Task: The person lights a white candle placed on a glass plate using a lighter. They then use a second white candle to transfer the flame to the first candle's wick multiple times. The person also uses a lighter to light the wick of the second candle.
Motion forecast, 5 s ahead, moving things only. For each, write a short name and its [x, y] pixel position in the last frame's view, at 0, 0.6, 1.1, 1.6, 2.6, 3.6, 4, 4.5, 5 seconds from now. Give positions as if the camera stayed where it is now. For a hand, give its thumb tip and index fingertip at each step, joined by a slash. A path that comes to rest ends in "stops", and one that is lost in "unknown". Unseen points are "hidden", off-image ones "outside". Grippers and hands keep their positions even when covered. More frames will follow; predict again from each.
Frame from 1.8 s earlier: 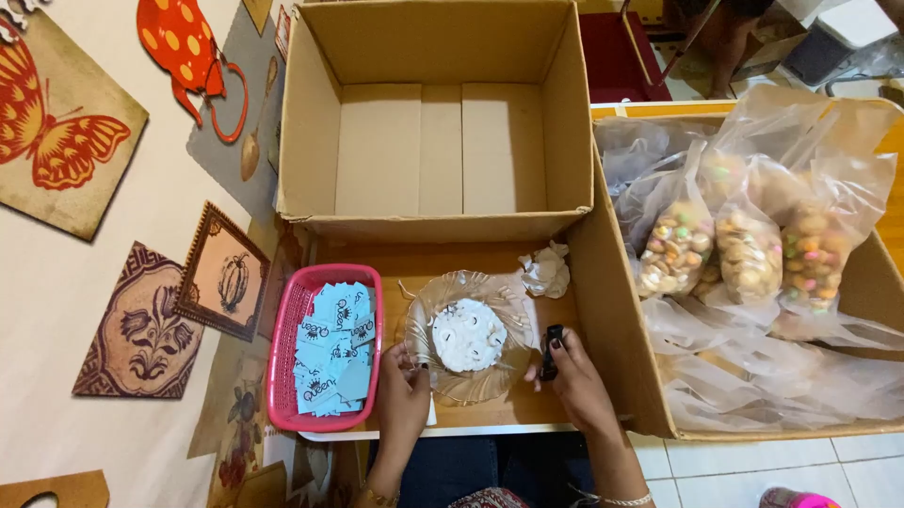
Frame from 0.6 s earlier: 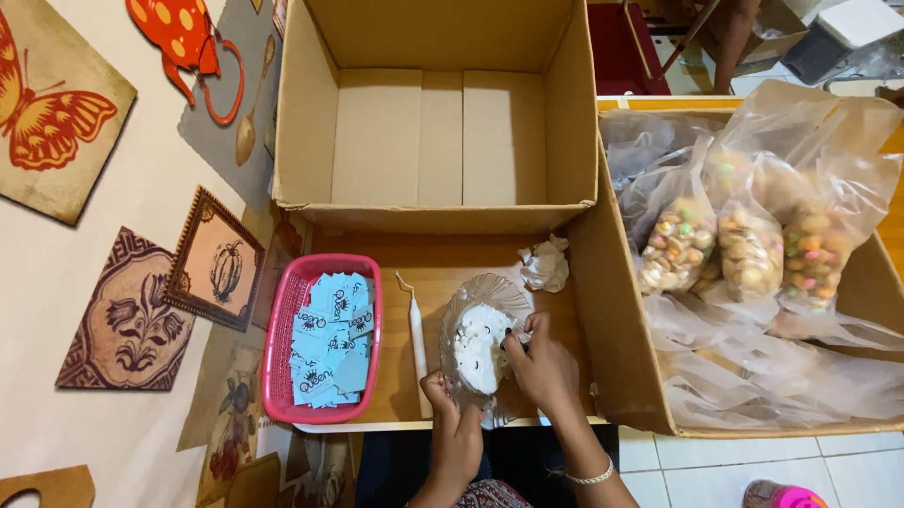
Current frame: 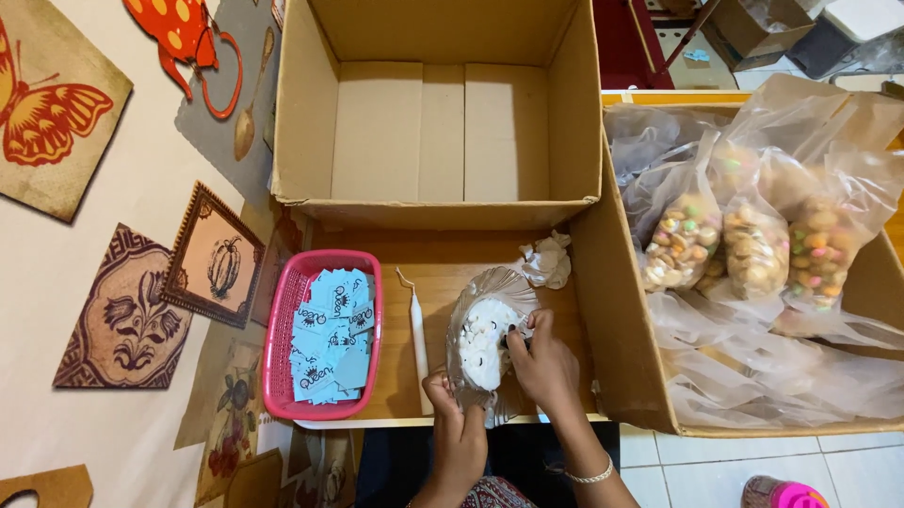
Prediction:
clear glass plate with melted white candle wax: [489, 343] [488, 343] [487, 342] [487, 341] [485, 342] [484, 342] [484, 342] [478, 343] [472, 335]
black lighter: [524, 334] [524, 335] [523, 335] [524, 335] [521, 339] [521, 340] [520, 339] [542, 351] [537, 351]
left hand: [476, 405]/[459, 384] [470, 404]/[455, 375] [469, 403]/[454, 375] [468, 402]/[454, 375] [467, 402]/[453, 377] [466, 405]/[451, 377] [463, 404]/[448, 376] [450, 404]/[435, 356] [460, 405]/[428, 347]
right hand: [515, 334]/[530, 331] [514, 333]/[532, 334] [512, 332]/[531, 333] [511, 335]/[531, 335] [511, 339]/[530, 339] [510, 340]/[529, 339] [521, 332]/[535, 337] [548, 343]/[559, 347] [531, 347]/[547, 348]

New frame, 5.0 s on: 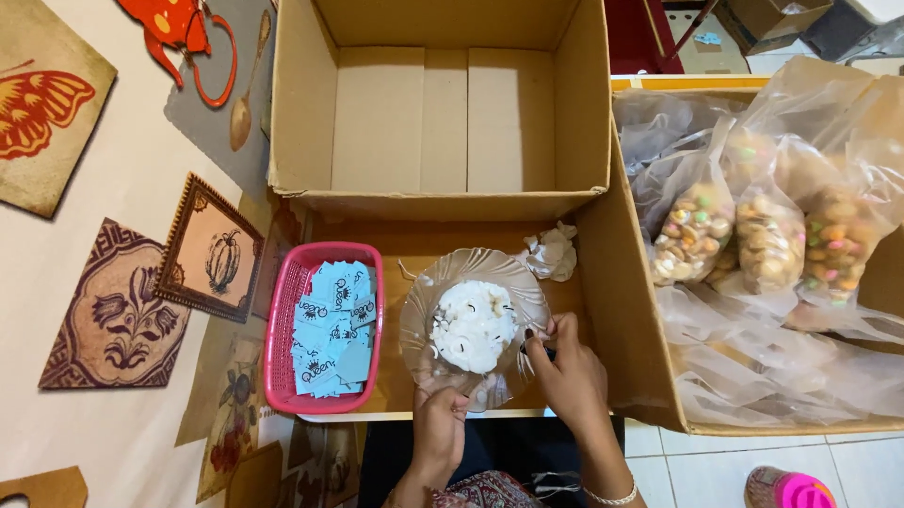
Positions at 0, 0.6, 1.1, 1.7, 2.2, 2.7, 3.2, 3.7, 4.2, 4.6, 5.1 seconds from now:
clear glass plate with melted white candle wax: [475, 327] [474, 325] [467, 323] [473, 327] [479, 327] [493, 326] [490, 330] stops
black lighter: [541, 344] [534, 357] [554, 336] [546, 353] [542, 332] [530, 315] stops
left hand: [462, 398]/[430, 339] [470, 401]/[432, 341] [459, 397]/[428, 337] [461, 403]/[445, 364] [480, 405]/[464, 380] [499, 408]/[465, 357] [498, 411]/[462, 354] [494, 411]/[456, 358] [492, 411]/[461, 363] [493, 411]/[460, 353] [494, 410]/[469, 361]
right hand: [535, 341]/[551, 341] [519, 351]/[547, 344] [554, 345]/[558, 320] [535, 353]/[533, 331] [519, 320]/[548, 348] [516, 309]/[543, 298] [515, 312]/[537, 302] [520, 311]/[542, 301] [514, 310]/[537, 299] [513, 311]/[536, 300] [513, 317]/[536, 307]

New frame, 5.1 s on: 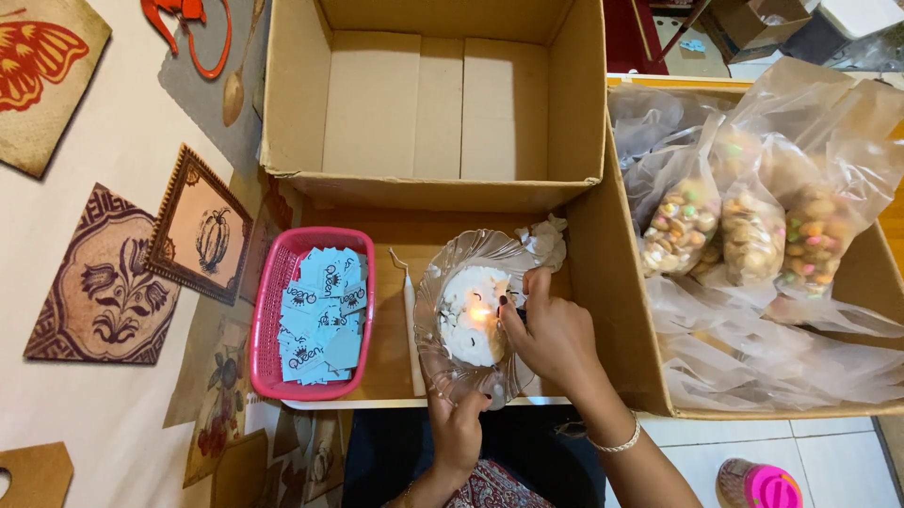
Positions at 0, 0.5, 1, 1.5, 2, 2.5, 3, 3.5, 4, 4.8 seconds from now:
left hand: [485, 396]/[461, 348] [485, 394]/[450, 340] [486, 395]/[441, 339] [484, 395]/[461, 356] [487, 395]/[444, 341] [484, 396]/[461, 354] [482, 396]/[450, 347] [482, 396]/[443, 342] stops

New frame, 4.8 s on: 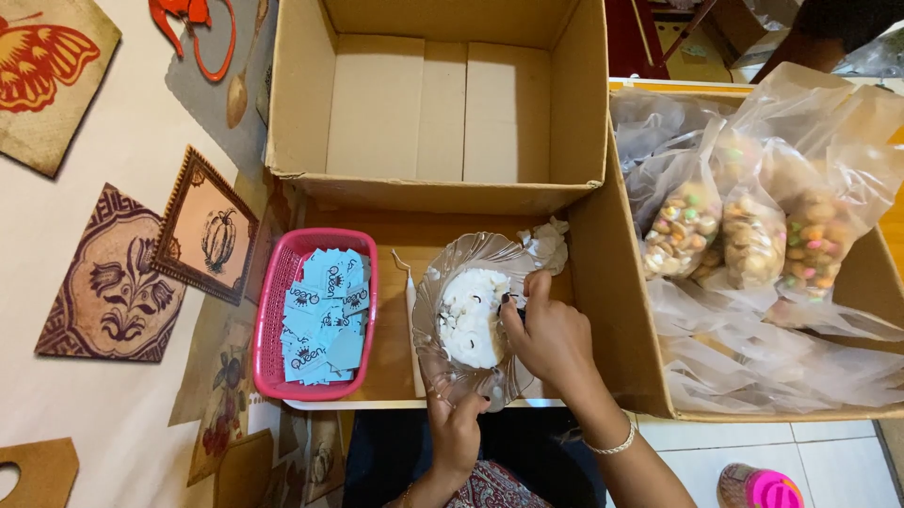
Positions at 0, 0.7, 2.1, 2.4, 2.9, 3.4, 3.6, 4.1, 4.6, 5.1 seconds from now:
clear glass plate with melted white candle wax: [476, 317] [478, 318] [492, 317] stops
black lighter: [520, 310] [519, 316] [569, 348] [566, 354] [557, 355] stops
long white stick candle: [414, 336] [414, 336] [415, 328] [409, 323] [444, 280] [494, 282] [496, 283] [494, 286] [495, 282] [477, 293]
left hand: [482, 398]/[443, 345] [482, 398]/[453, 355] [427, 360]/[416, 326] [416, 343]/[405, 317] [458, 303]/[451, 283] [499, 292]/[500, 268] [498, 293]/[501, 270] [497, 296]/[498, 271] [497, 287]/[495, 267] [487, 304]/[486, 284]
right hand: [508, 303]/[529, 297] [509, 309]/[530, 303] [548, 343]/[549, 338] [545, 348]/[546, 338] [544, 349]/[551, 350] [569, 348]/[554, 326] [574, 349]/[555, 326] [576, 348]/[554, 326] [573, 348]/[555, 324] [563, 354]/[557, 335]

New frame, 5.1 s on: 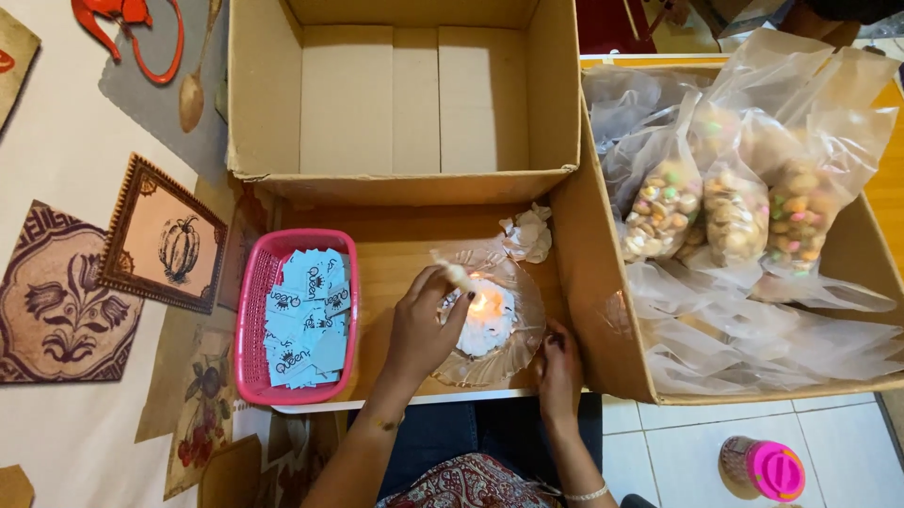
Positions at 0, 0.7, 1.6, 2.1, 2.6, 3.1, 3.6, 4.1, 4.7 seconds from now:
black lighter: [547, 349] [547, 349] [531, 318] [529, 322] [529, 322] hidden hidden hidden hidden
long white stick candle: [456, 286] [426, 392] [378, 361] [469, 390] [533, 361] [487, 290] [458, 283] stops
left hand: [467, 297]/[466, 276] [428, 399]/[438, 380] [382, 374]/[375, 341] [471, 397]/[470, 376] [441, 378]/[436, 378] [398, 361]/[401, 358] stops
right hand: [552, 341]/[546, 323] [534, 355]/[537, 334] [527, 332]/[556, 296] [495, 409]/[494, 351] [543, 369]/[541, 353] [494, 298]/[502, 277] [460, 287]/[461, 277] stops

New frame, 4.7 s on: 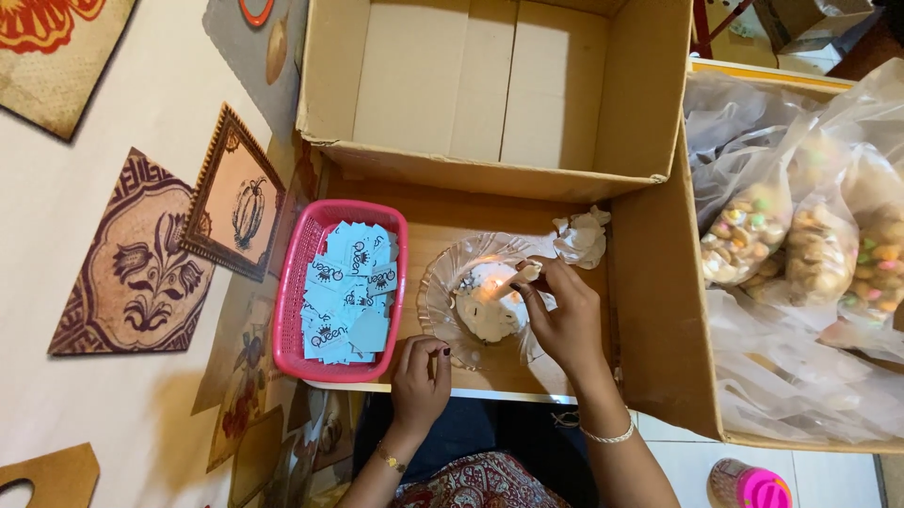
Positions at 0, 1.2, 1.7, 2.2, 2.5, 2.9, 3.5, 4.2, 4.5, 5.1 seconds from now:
long white stick candle: [517, 279] [542, 280] [520, 263] [514, 271] [511, 271] [510, 271] [519, 268] [512, 280] stops
right hand: [517, 282]/[523, 272] [551, 279]/[562, 276] [524, 269]/[531, 255] [516, 277]/[524, 260] [515, 278]/[521, 259] [514, 278]/[520, 259] [522, 276]/[532, 259] [515, 280]/[518, 279] stops

